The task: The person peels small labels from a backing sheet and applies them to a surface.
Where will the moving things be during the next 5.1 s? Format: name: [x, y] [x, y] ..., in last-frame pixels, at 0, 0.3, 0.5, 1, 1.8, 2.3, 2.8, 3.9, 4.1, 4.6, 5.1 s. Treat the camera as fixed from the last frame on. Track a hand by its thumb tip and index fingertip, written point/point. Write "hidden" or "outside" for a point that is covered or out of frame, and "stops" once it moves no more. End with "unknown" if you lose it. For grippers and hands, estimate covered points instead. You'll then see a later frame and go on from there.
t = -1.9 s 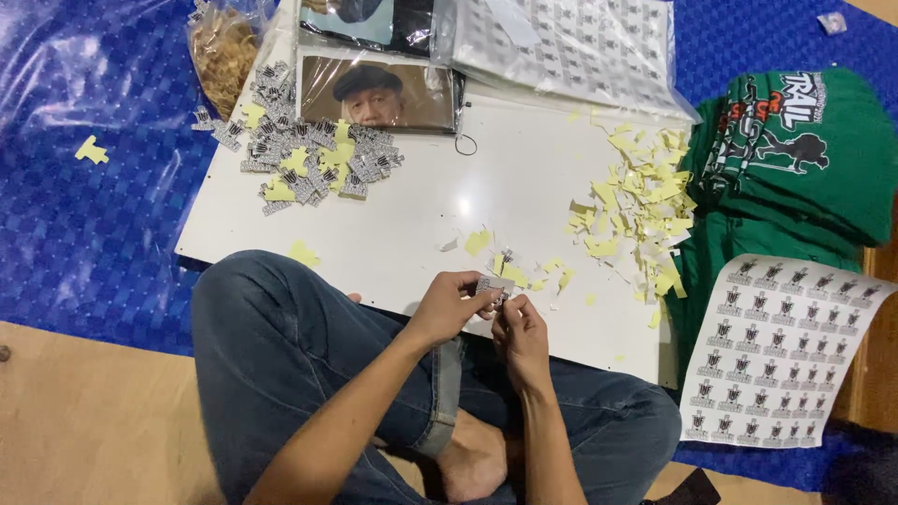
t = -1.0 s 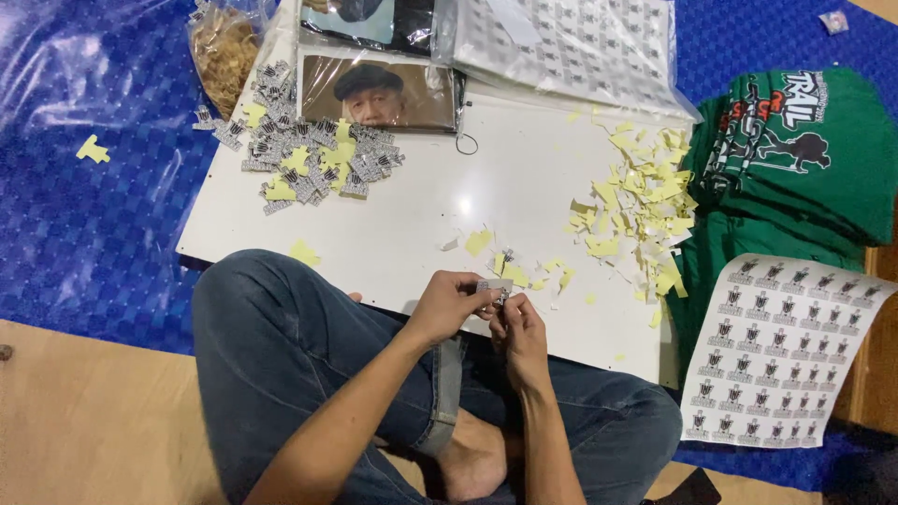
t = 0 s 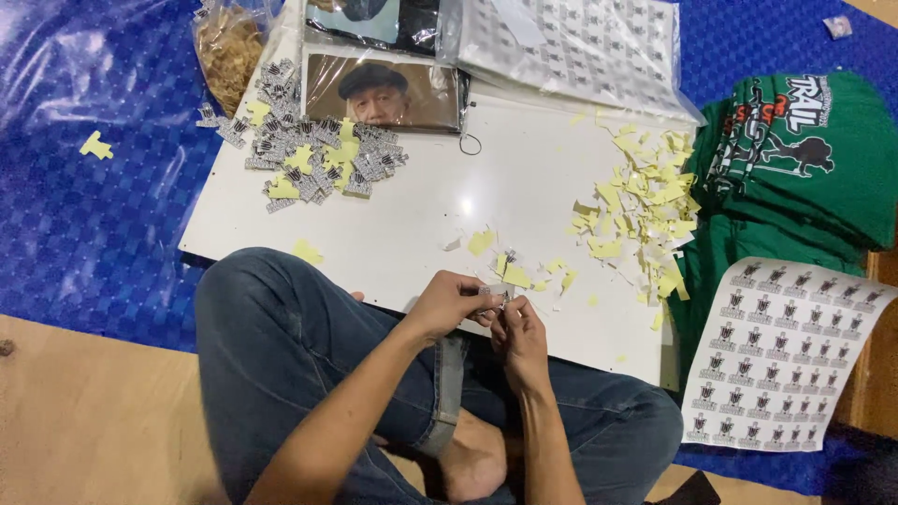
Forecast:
small printed sticker with yellow backing: [497, 295] [496, 298] [496, 295] [497, 296] [494, 295] [497, 289] [507, 285] [500, 267] [502, 270] stops
small black thread snips: [505, 303] [507, 304] [505, 306] [504, 306] [524, 303] [530, 304] [532, 302] [495, 302] stops
left hand: [497, 299]/[498, 300] [496, 304]/[496, 305] [495, 302]/[495, 302] [494, 301]/[493, 303] [489, 303]/[490, 303] [493, 295]/[498, 285] [494, 294]/[496, 293] [491, 281]/[488, 272] [494, 282]/[490, 273] stops
right hand: [508, 302]/[509, 317] [510, 303]/[510, 319] [509, 304]/[510, 319] [508, 303]/[508, 320] [531, 298]/[512, 303] [509, 299]/[507, 304] [515, 297]/[513, 311] [506, 299]/[491, 309] [508, 298]/[494, 310] [508, 299]/[502, 313] [509, 296]/[505, 313]

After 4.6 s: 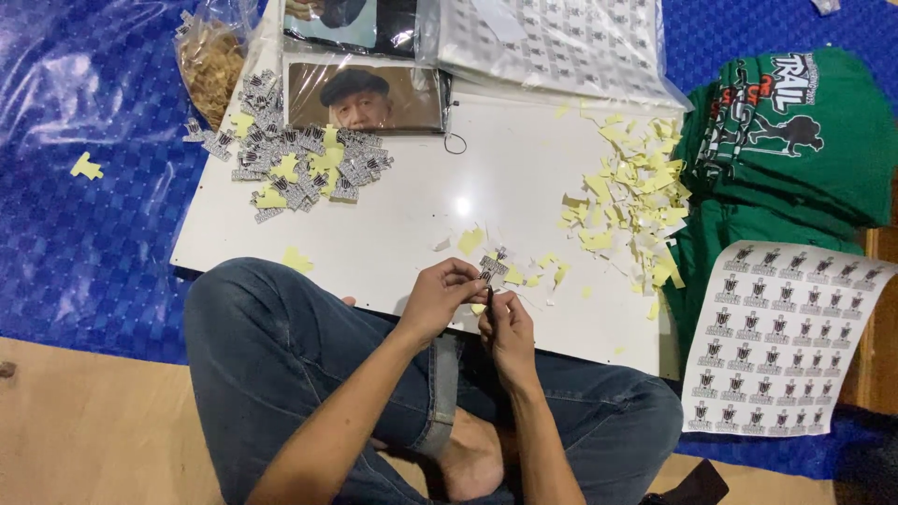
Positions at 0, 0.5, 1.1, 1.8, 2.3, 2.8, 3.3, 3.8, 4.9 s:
small printed sticker with yellow backing: [491, 271] [493, 270] [494, 273] [493, 277] [487, 280] [488, 281] [488, 284] stops
left hand: [484, 283]/[482, 275] [486, 284]/[483, 275] [486, 285]/[483, 279] [487, 281]/[487, 278] [486, 290]/[486, 289] [487, 291]/[483, 297] [486, 293]/[480, 300] [486, 294]/[482, 301] [488, 288]/[491, 285]

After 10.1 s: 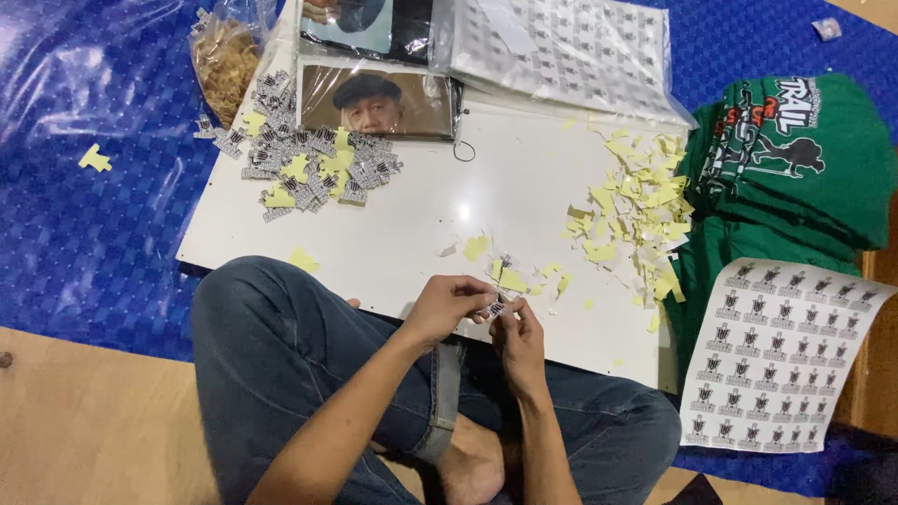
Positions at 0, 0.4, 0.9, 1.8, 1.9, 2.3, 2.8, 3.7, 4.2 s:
small printed sticker with yellow backing: [492, 309] [486, 313] [487, 315] [474, 297] [479, 310] [480, 312] [484, 294] stops
small black thread snips: [504, 311] [500, 310] [501, 310] [525, 307] [527, 306] [516, 309] [524, 306] [498, 305] [497, 306]
right hand: [503, 307]/[503, 317] [500, 310]/[500, 323] [502, 312]/[501, 325] [535, 306]/[516, 306] [512, 308]/[511, 296] [492, 306]/[495, 299] [537, 298]/[514, 298] [504, 302]/[488, 313] [504, 302]/[491, 313]

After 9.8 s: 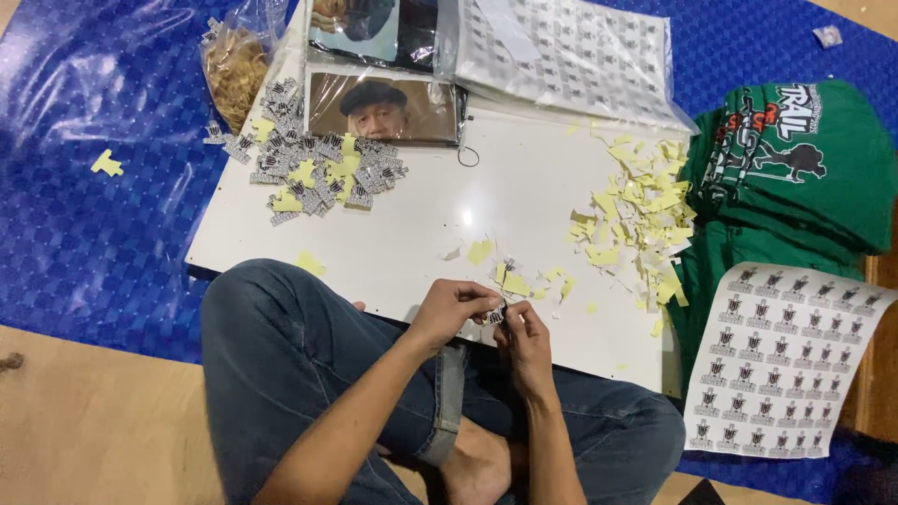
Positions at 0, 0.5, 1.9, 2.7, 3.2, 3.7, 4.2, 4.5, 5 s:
small printed sticker with yellow backing: [491, 316] [493, 315] [488, 305] [467, 251] [348, 163] [410, 176] stops
small black thread snips: [505, 313] [505, 313] [521, 307] [537, 311] [532, 312] [540, 301] [524, 298] [513, 302] [516, 301]
untrimmed printed sticker: [509, 267] [509, 267] [509, 267] [509, 267] [509, 267] [511, 275] [503, 272] [492, 271] [498, 283]
left hand: [498, 302]/[498, 295] [500, 302]/[500, 294] [489, 297]/[488, 288] [462, 264]/[460, 239] [363, 175]/[343, 154] [475, 290]/[482, 264] [486, 303]/[496, 286] [481, 294]/[483, 286] [495, 296]/[502, 277]
right hand: [510, 310]/[505, 322] [509, 309]/[504, 321] [506, 307]/[504, 318] [527, 303]/[516, 313] [514, 301]/[510, 294] [526, 288]/[527, 287] [512, 298]/[521, 277] [493, 304]/[507, 294] [502, 299]/[512, 283]

